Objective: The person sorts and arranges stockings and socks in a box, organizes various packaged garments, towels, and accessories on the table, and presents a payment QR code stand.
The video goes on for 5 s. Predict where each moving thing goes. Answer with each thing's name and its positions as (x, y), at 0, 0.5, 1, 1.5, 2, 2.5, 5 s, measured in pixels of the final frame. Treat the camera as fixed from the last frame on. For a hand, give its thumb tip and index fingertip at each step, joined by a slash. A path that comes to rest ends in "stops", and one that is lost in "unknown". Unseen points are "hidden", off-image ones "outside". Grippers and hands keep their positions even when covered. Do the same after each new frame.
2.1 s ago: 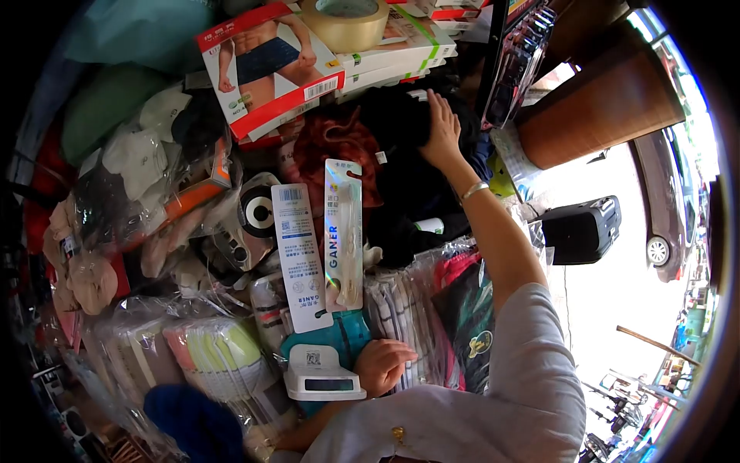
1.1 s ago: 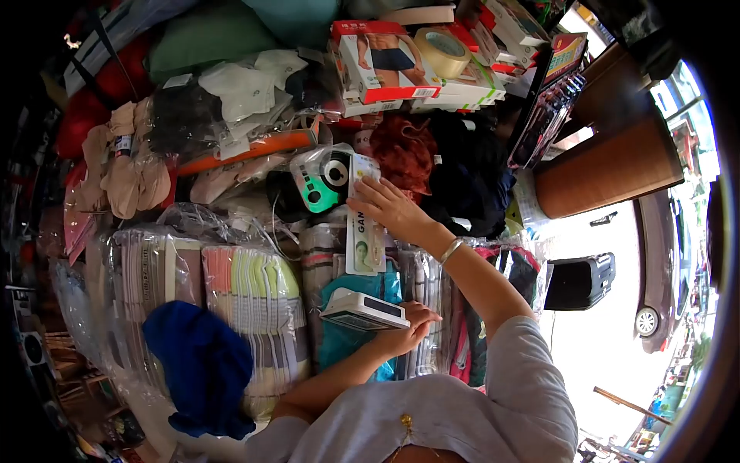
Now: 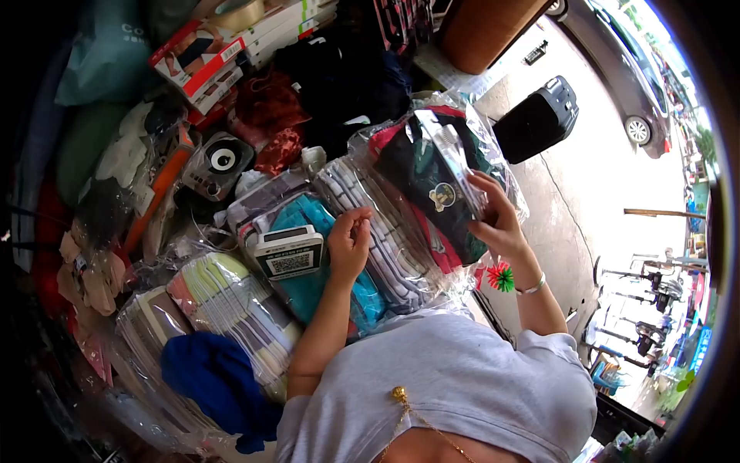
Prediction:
GANER toothbrush packs: (451, 160) (543, 192) (433, 178) (352, 223) (385, 217) (389, 224) (389, 224)
rust-red velvet underwear with white tag: (268, 102) (268, 102) (268, 102) (268, 102) (268, 102) (272, 96) (543, 274)
left hand: (365, 222)/(366, 212) (449, 256)/(482, 231) (445, 267)/(460, 245) (371, 280)/(370, 265) (345, 280)/(345, 271) (338, 279)/(338, 269) (233, 248)/(241, 220)
right hand: (474, 225)/(469, 181) (543, 225)/(555, 201) (473, 225)/(469, 196) (394, 274)/(381, 240) (367, 204)/(364, 178) (290, 85)/(288, 81) (571, 283)/(566, 282)

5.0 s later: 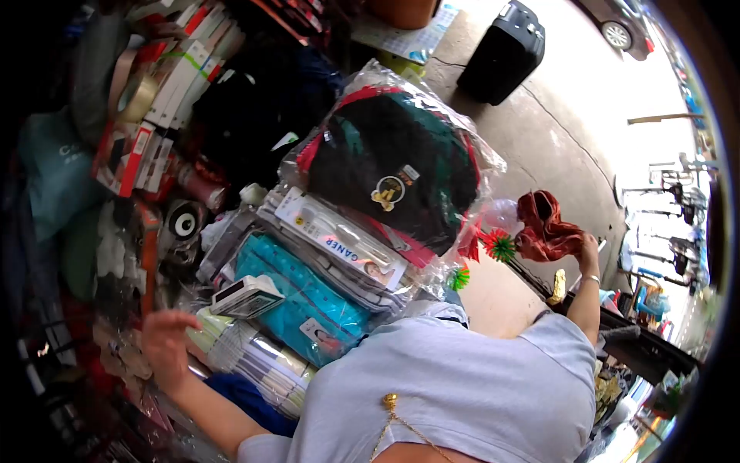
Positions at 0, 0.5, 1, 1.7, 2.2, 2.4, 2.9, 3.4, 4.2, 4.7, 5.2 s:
rust-red velvet underwear with white tag: (547, 228) (545, 256) (573, 195) (534, 411) (574, 371) (557, 340) (556, 310) (539, 274) (454, 150) (405, 149) (207, 153)
rust-red velvet underwear: hidden (212, 183) (189, 106) (516, 365) (538, 383) (544, 349) (537, 321) (558, 291) (480, 221) (452, 207) (243, 189)
left hand: (172, 338)/(176, 310) (205, 162)/(190, 156) (152, 129)/(166, 110) (523, 357)/(528, 351) (472, 339)/(477, 324) (451, 336)/(451, 324) (434, 332)/(430, 317) (167, 233)/(166, 216) (230, 183)/(226, 168) (216, 197)/(217, 182) (210, 191)/(205, 184)
right hand: (581, 232)/(575, 231) (586, 243)/(579, 238) (616, 205)/(604, 189) (545, 375)/(543, 360) (593, 362)/(588, 357) (571, 322)/(565, 317) (549, 300)/(543, 302) (601, 264)/(592, 259) (615, 88)/(589, 55) (550, 76)/(516, 50) (222, 47)/(240, 6)

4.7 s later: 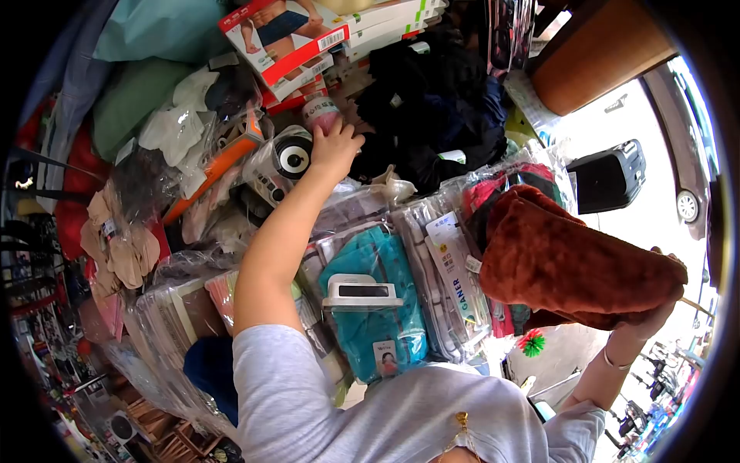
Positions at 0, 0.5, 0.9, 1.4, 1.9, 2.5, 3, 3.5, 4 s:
rust-red velvet underwear with white tag: (576, 260) (581, 215) (319, 68) (354, 122) (377, 132) stops
rust-red velvet underwear: (572, 317) (588, 276) (345, 129) (375, 150) (394, 165) (395, 157) hidden hidden hidden
black stocking bundle with paper band: (439, 160) (439, 160) (439, 160) (439, 160) (439, 160) (439, 160) (459, 153) (430, 27) (395, 51)
left hand: (346, 155)/(356, 141) (351, 147)/(351, 137) (350, 164)/(346, 146) (354, 133)/(340, 103) (388, 125)/(390, 94) (426, 128)/(425, 117) (468, 163)/(464, 139) (453, 48)/(457, 23) (464, 127)/(470, 106)
right hand: (673, 288)/(669, 256) (669, 199)/(649, 129) (448, 54)/(434, 71) (385, 190)/(392, 182) (445, 239)/(443, 213) (538, 244)/(541, 228) stops

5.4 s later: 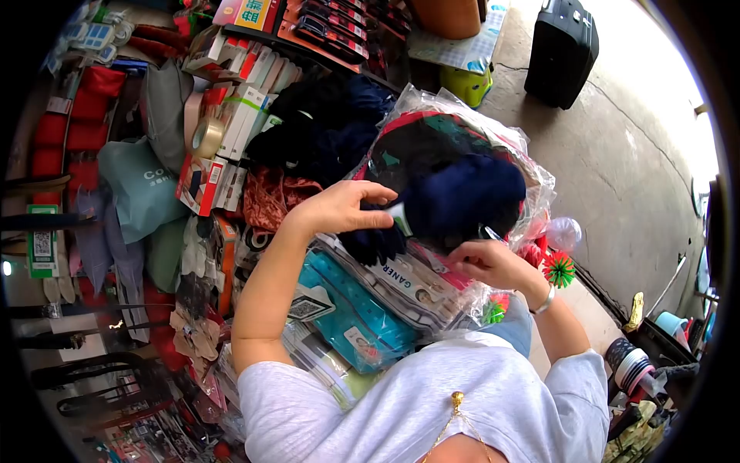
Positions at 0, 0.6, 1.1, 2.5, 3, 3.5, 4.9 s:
navy stocking bundle with paper band: (434, 208) (474, 187) stops
navy stocking bundle with paper band: (345, 150) (345, 143) (315, 132) (461, 230) (449, 238) (439, 235) (420, 224)
left hand: (377, 208)/(379, 179) (346, 175)/(334, 154) (298, 151)/(300, 149) (333, 262)/(320, 218) (345, 284)/(352, 264) (338, 280)/(345, 260) (330, 277)/(340, 255)
right hand: (462, 264)/(452, 259) (522, 277)/(517, 267) (553, 264)/(549, 254) (552, 261)/(515, 215) (533, 239)/(514, 226) (521, 233)/(517, 227) (647, 201)/(638, 197)

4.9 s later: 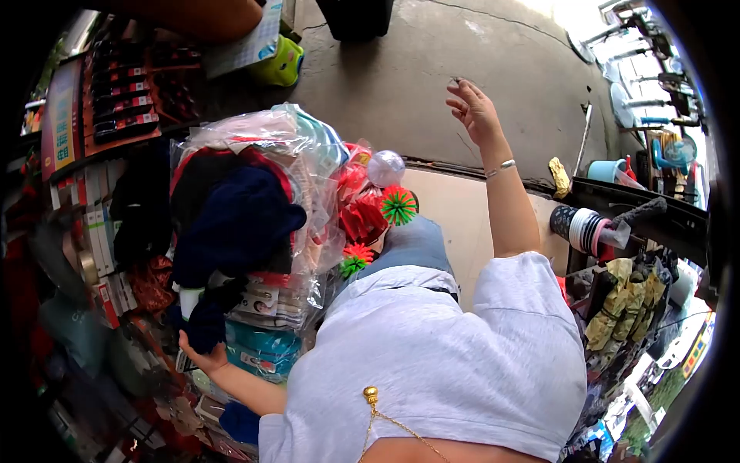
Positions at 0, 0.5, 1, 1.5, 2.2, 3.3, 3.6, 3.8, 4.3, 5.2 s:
navy stocking bundle with paper band: (264, 191) (264, 191) (264, 191) (264, 191) (491, 121) (427, 121) (416, 131) (288, 180) (170, 269) (139, 209)
navy stocking bundle with paper band: (220, 255) (221, 254) (220, 259) (128, 273) (208, 241) (274, 155) (231, 203) (225, 243) (129, 277) (164, 204)
left hand: (177, 334)/(182, 312) (178, 336)/(184, 317) (180, 346)/(183, 322) (168, 369)/(136, 363) (180, 275)/(157, 259) (270, 170)/(250, 147) (236, 214)/(230, 182) (243, 243)/(253, 193) (141, 278)/(161, 266) (161, 208)/(145, 200)
right hand: (459, 82)/(450, 83) (483, 120)/(496, 99) (307, 241)/(282, 189) (278, 193)/(265, 170) (513, 147)/(500, 145) (440, 162)/(436, 148) (427, 161)/(404, 169) (308, 251)/(305, 213) (247, 312)/(232, 279) (287, 266)/(275, 250)

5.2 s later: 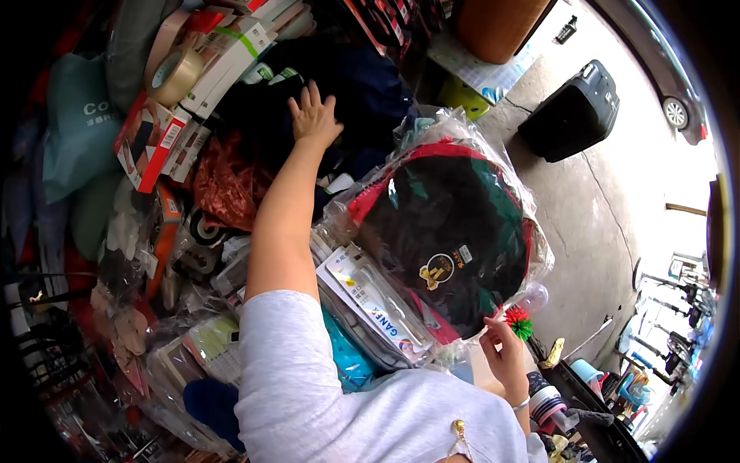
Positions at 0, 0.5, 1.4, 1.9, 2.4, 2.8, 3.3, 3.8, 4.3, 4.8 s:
navy stocking bundle with paper band: (318, 98) (314, 87) (321, 93) (317, 77) (312, 71) (312, 71) (312, 71) hidden hidden hidden
navy stocking bundle with paper band: (347, 127) (336, 121) (336, 118) (339, 107) (318, 116) (327, 118) (324, 126) stops
beige stocking bundle: hidden hidden hidden (338, 177) (337, 179) (335, 180) (334, 181) (141, 225) (71, 330) (74, 351)
left hand: (340, 128)/(331, 98) (362, 167)/(369, 156) (349, 152)/(354, 120) (334, 117)/(349, 105) (336, 168)/(341, 156) (348, 168)/(358, 149) (314, 191)/(318, 170) (127, 239)/(120, 201) (73, 327)/(67, 327) (69, 350)/(65, 356)
right hand: (483, 340)/(486, 322) (484, 336)/(488, 319) (484, 340)/(490, 318) (484, 333)/(490, 318) (485, 328)/(490, 316) (488, 339)/(493, 323) (483, 349)/(485, 336) (517, 314)/(513, 304) (467, 291)/(460, 283) (449, 289)/(443, 284)

